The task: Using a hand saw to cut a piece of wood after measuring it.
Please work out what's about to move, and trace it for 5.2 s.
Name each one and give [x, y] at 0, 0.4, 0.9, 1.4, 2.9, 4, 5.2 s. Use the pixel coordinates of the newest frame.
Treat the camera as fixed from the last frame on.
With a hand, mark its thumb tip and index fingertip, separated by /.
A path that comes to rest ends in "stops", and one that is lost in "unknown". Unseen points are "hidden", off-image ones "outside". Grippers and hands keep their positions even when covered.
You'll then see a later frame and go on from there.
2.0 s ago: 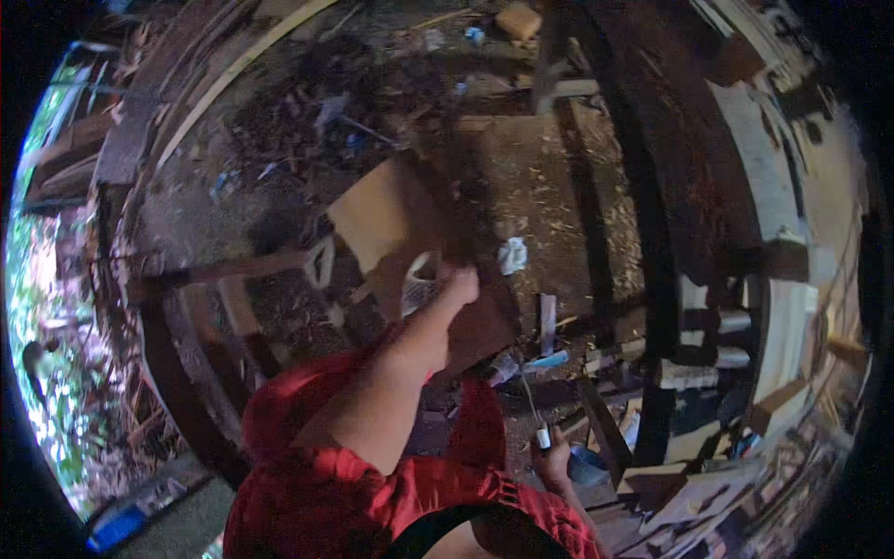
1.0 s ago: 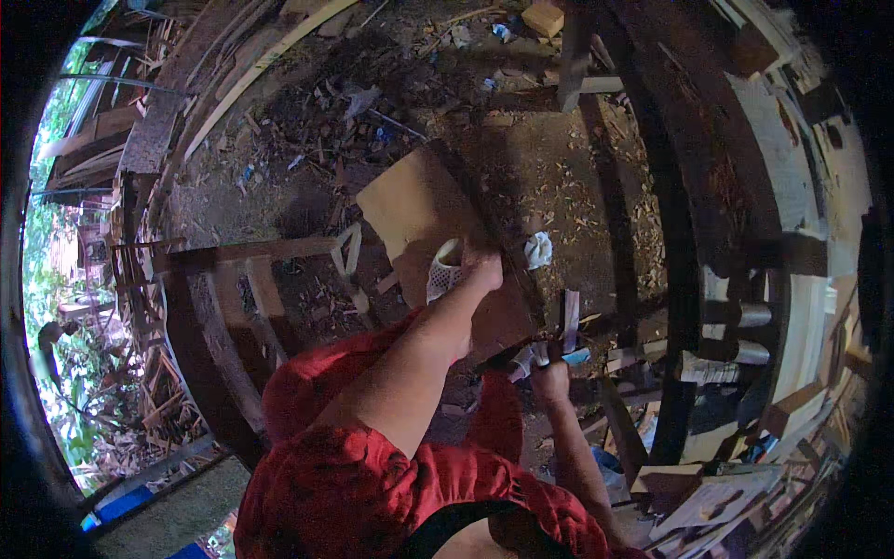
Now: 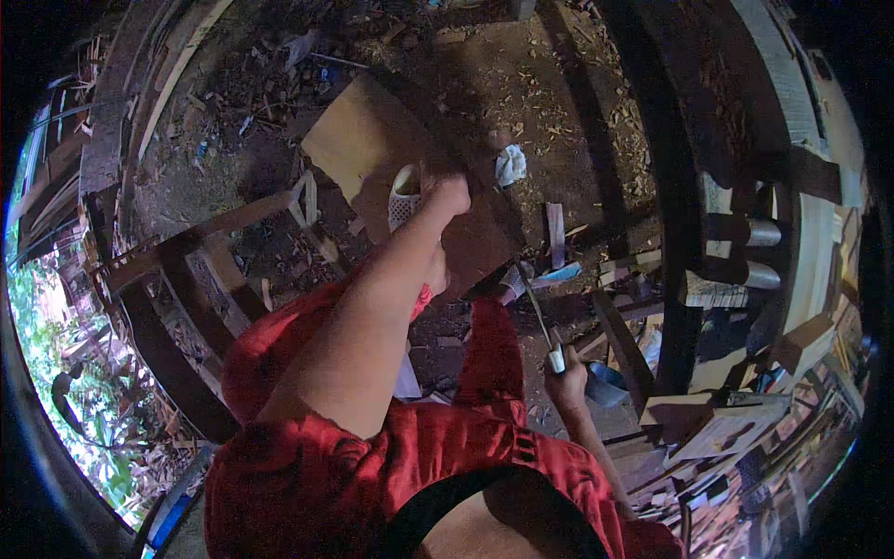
hand saw with black and white handle: [542, 321] [512, 257] [544, 319] [541, 318] [537, 302] [545, 319] [526, 282]
right hand: [550, 353]/[557, 349] [526, 304]/[534, 294] [554, 358]/[563, 342] [545, 354]/[556, 339] [544, 339]/[553, 328] [552, 356]/[561, 354] [536, 322]/[547, 311]

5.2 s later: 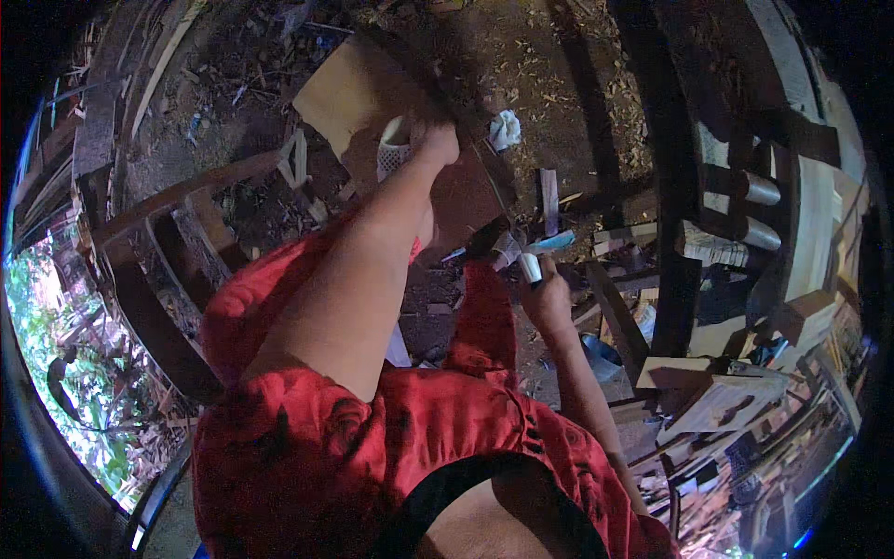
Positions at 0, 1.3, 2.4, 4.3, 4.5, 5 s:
hand saw with black and white handle: [517, 238] [520, 231] [518, 226] [528, 263] [539, 290] [510, 218]
right hand: [527, 279]/[539, 269] [509, 271]/[520, 260] [519, 265]/[532, 253] [529, 313]/[545, 303] [545, 343]/[563, 323] [519, 268]/[536, 252]

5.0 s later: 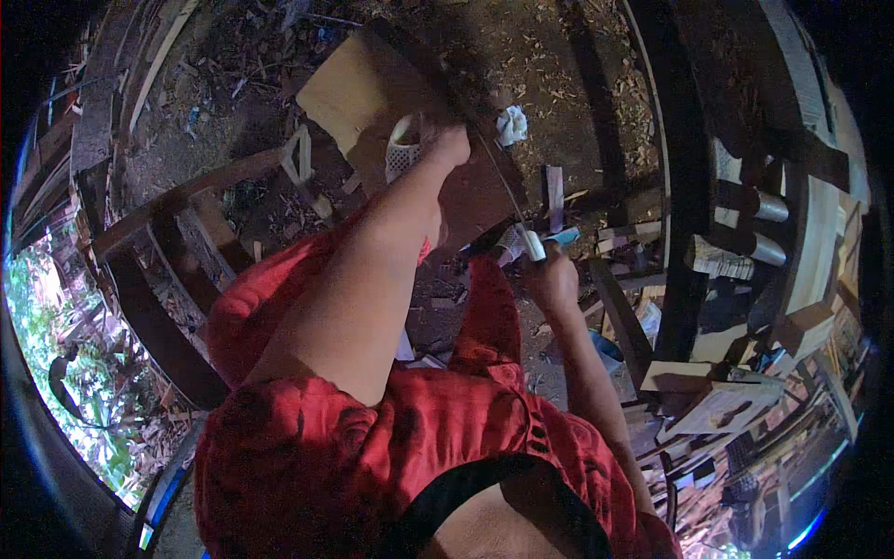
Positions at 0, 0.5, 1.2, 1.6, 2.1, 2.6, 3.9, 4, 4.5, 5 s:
hand saw with black and white handle: [520, 219] [543, 280] [533, 254] [537, 253] [525, 272] [526, 272] [567, 248] [572, 263] [547, 243] [547, 257]
left hand: [467, 144]/[454, 107] [467, 143]/[453, 106] [466, 147]/[453, 107] [466, 146]/[453, 106] [469, 132]/[458, 99] [464, 151]/[456, 111] [465, 153]/[454, 130] [463, 156]/[453, 134] [474, 146]/[467, 131] [477, 145]/[471, 135]
right hand: [528, 270]/[545, 254] [554, 329]/[565, 313] [537, 291]/[550, 279] [544, 300]/[561, 287] [533, 328]/[548, 314] [525, 318]/[541, 316] [569, 339]/[585, 306] [568, 349]/[588, 315] [551, 329]/[576, 296] [555, 313]/[570, 292]

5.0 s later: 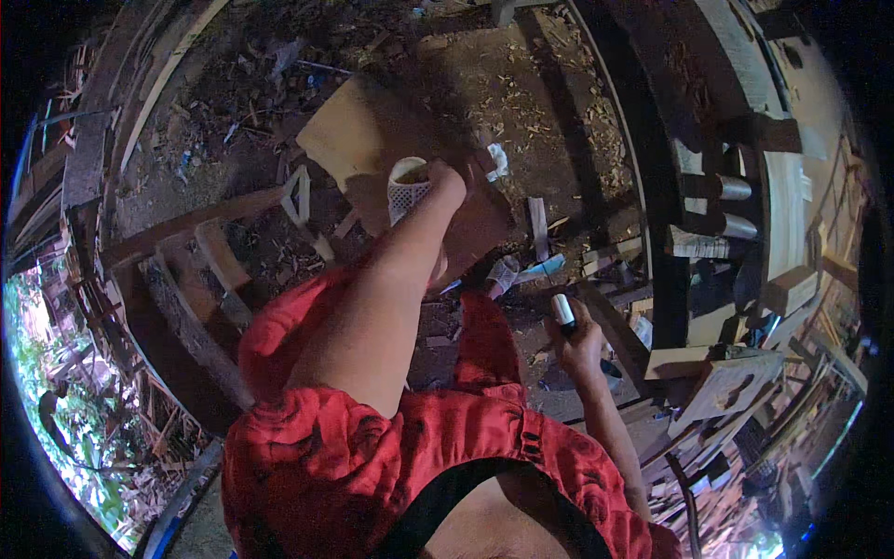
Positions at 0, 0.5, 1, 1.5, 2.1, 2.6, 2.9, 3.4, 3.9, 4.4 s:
hand saw with black and white handle: [541, 273] [533, 267] [533, 266] [530, 263] [533, 273] [526, 260] [534, 273] [517, 232] [525, 234] [535, 264]
left hand: [466, 179]/[459, 170] [465, 180]/[454, 159] [464, 178]/[452, 154] [464, 177]/[452, 151] [464, 176]/[450, 148] [463, 174]/[454, 145] [464, 174]/[453, 145] [463, 170]/[458, 158] [471, 158]/[460, 146] [461, 166]/[454, 152]
right hand: [554, 324]/[565, 303] [548, 321]/[564, 299] [552, 321]/[568, 297] [550, 319]/[567, 292] [553, 324]/[568, 301] [539, 318]/[556, 304] [544, 323]/[562, 314] [526, 285]/[544, 278] [529, 281]/[543, 273] [533, 303]/[552, 293]

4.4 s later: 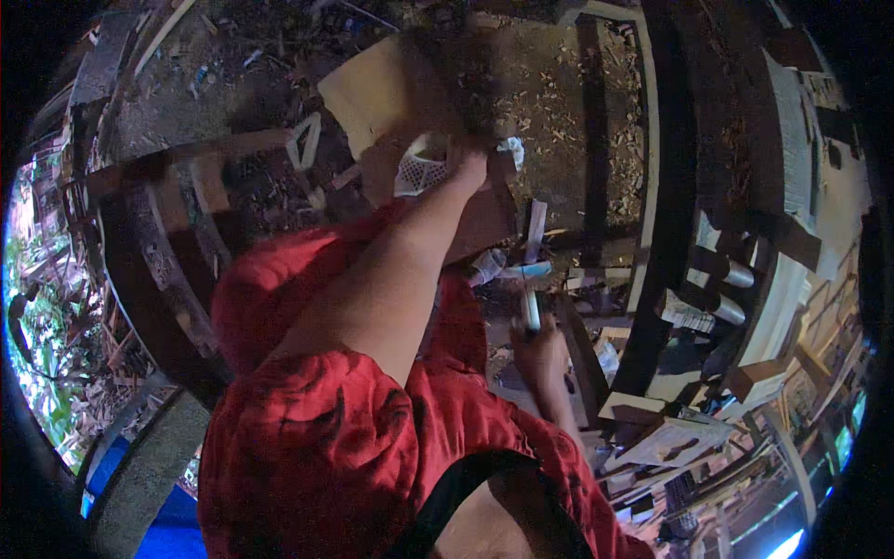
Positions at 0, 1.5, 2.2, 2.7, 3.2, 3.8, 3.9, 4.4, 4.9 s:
hand saw with black and white handle: [527, 279] [509, 229] [511, 225] [511, 217] [529, 307] [536, 304] [522, 295] [517, 246] [508, 214]
left hand: [479, 155]/[476, 138] [470, 176]/[469, 159] [474, 167]/[465, 152] [477, 173]/[467, 154] [479, 177]/[466, 155] [476, 178]/[467, 164] [474, 185]/[465, 169] [478, 178]/[467, 158] [485, 176]/[476, 157]
right hand: [515, 317]/[535, 311] [504, 275]/[521, 267] [503, 271]/[519, 268] [502, 274]/[521, 268] [517, 355]/[534, 348] [528, 355]/[546, 346] [520, 340]/[537, 333] [516, 303]/[532, 296] [501, 257]/[518, 258]

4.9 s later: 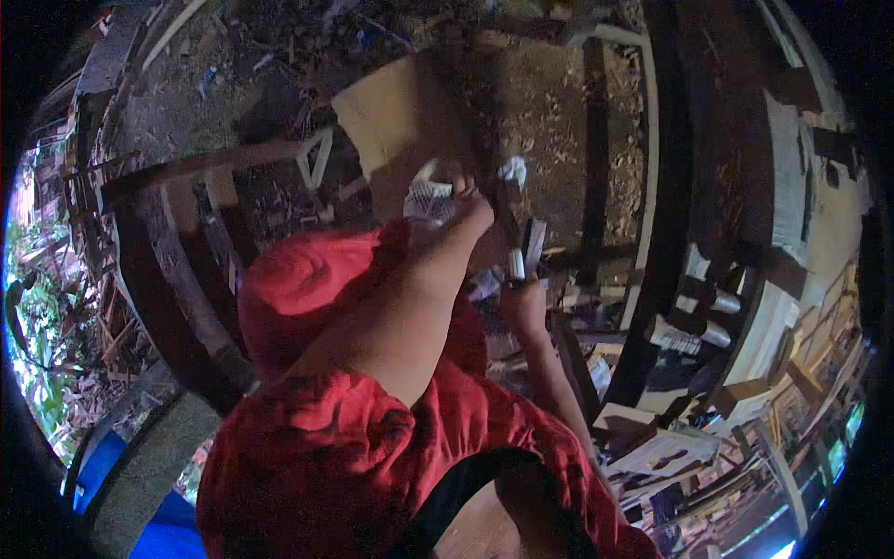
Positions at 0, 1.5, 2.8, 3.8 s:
hand saw with black and white handle: [511, 238] [573, 289] [604, 410] [607, 440]
left hand: [490, 198]/[482, 178] [535, 361]/[624, 317] [470, 474]/[518, 474] [450, 463]/[507, 473]
right hand: [504, 278]/[519, 279] [537, 349]/[558, 324] [549, 474]/[582, 397] [536, 498]/[577, 422]

